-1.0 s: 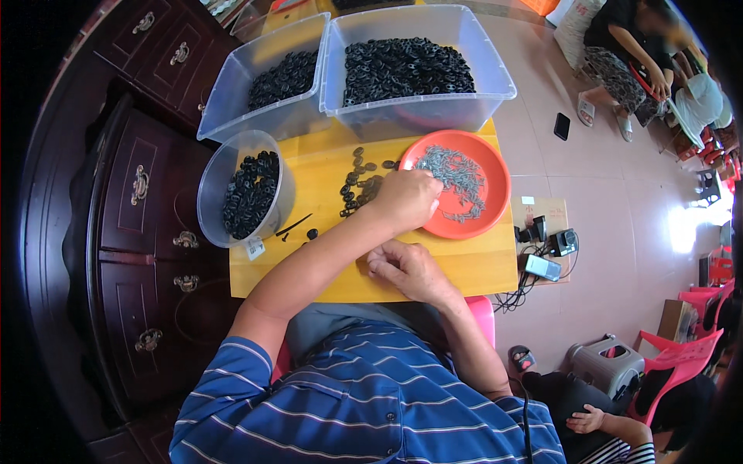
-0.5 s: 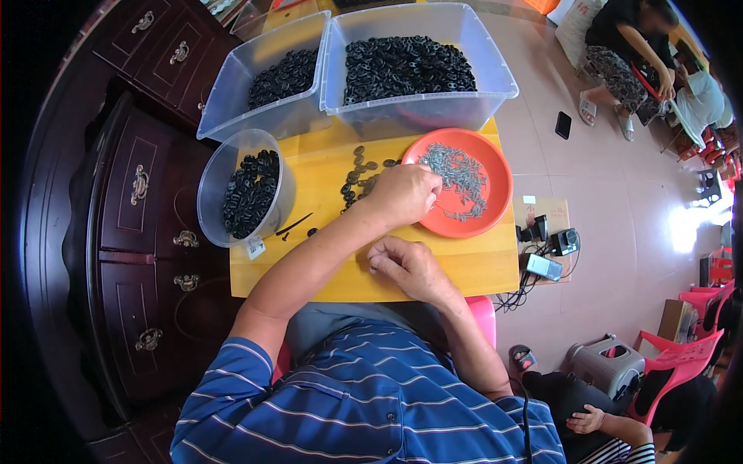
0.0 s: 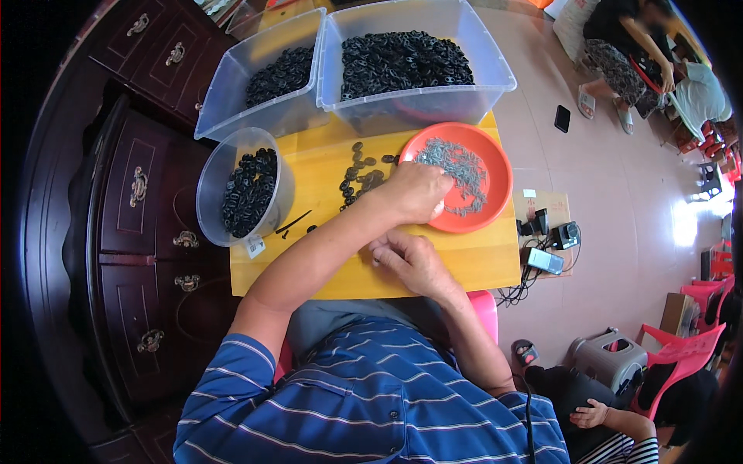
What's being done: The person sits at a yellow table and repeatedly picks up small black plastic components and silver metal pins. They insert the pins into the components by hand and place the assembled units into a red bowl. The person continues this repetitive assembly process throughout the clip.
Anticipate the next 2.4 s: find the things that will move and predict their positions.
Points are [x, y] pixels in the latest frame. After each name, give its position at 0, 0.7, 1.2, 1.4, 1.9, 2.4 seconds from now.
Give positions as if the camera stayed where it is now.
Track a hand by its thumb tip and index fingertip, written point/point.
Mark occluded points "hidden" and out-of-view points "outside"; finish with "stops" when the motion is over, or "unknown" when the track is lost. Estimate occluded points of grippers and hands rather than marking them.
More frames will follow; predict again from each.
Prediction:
left hand: [436, 197]/[433, 192] [394, 213]/[397, 208] [385, 213]/[388, 209] [386, 215]/[391, 213] [383, 221]/[390, 205] [387, 225]/[393, 209]
right hand: [379, 250]/[378, 252] [405, 221]/[401, 216] [406, 222]/[400, 214] [411, 221]/[404, 212] [406, 225]/[410, 213] [401, 231]/[406, 221]

